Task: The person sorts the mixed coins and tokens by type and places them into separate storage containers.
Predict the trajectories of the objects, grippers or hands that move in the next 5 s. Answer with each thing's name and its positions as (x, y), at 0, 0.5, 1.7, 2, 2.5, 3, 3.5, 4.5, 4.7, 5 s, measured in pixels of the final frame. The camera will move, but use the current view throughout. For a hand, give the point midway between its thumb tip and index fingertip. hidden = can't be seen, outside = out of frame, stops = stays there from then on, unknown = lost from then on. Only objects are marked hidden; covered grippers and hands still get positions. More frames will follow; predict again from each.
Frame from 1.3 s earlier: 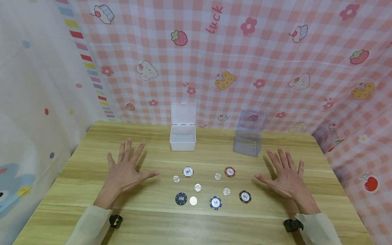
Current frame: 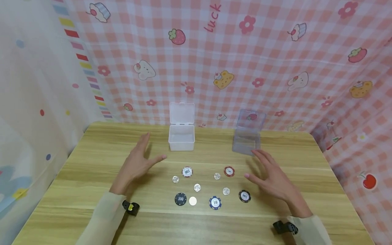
left hand: (157, 142) (158, 137) (172, 134) (175, 133) stops
right hand: (245, 160) (236, 162) (216, 171) (214, 173) stops

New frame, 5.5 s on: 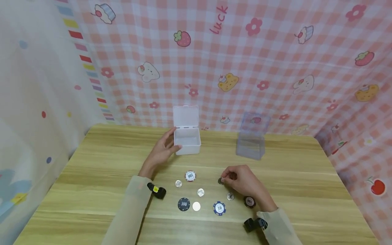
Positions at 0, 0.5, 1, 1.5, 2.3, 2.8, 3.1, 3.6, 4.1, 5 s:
silver coin: (220, 181) (217, 170) (214, 157) (209, 147) (198, 134) (196, 136) (193, 143) stops
right hand: (220, 177) (218, 168) (215, 155) (209, 145) (199, 133) (197, 132) (198, 131) (199, 138) (200, 148) (201, 173)

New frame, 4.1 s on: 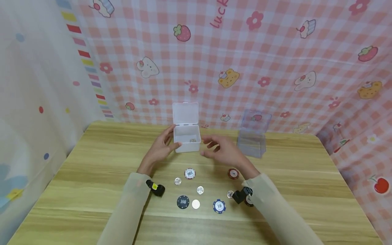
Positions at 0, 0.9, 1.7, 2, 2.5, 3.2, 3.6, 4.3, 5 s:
silver coin: (200, 191) (200, 191) (200, 190) (200, 190) (201, 191) (201, 190) (201, 189) (200, 165) (200, 143)
right hand: (200, 145) (200, 170) (198, 187) (198, 187) (199, 188) (199, 188) (201, 185) (201, 162) (202, 142)

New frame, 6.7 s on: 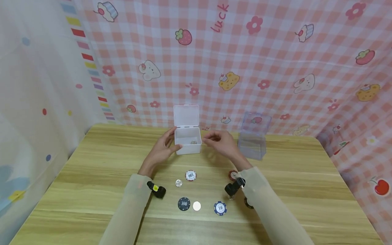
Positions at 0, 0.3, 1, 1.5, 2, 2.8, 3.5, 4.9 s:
silver coin: (231, 197) (231, 197) (231, 197) (231, 197) (231, 197) (231, 195) (231, 195) (221, 167)
right hand: (202, 139) (204, 142) (207, 153) (216, 165) (223, 181) (226, 192) (228, 191) (222, 165)

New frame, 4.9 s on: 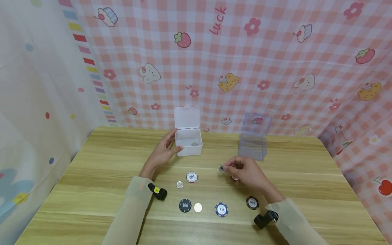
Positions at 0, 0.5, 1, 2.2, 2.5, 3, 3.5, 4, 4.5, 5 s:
silver coin: (222, 168) (217, 158) (211, 150) (200, 134) (195, 132) (182, 144) stops
right hand: (223, 167) (218, 157) (212, 149) (201, 133) (197, 131) (194, 130) (195, 134) (192, 145) (187, 163) (182, 178)

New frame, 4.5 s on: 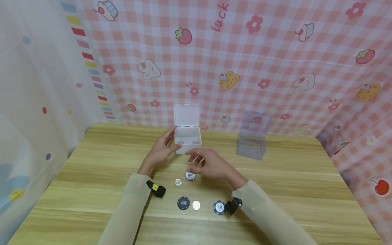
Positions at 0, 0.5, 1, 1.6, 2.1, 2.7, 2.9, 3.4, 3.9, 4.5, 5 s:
silver coin: (178, 182) (178, 182) (178, 182) (179, 183) (179, 182) (185, 165) (189, 157) (193, 143) (191, 133) (188, 140) (188, 140)
right hand: (186, 161) (180, 176) (177, 180) (178, 180) (181, 178) (187, 161) (191, 155) (195, 141) (193, 132) (193, 128) (193, 132)

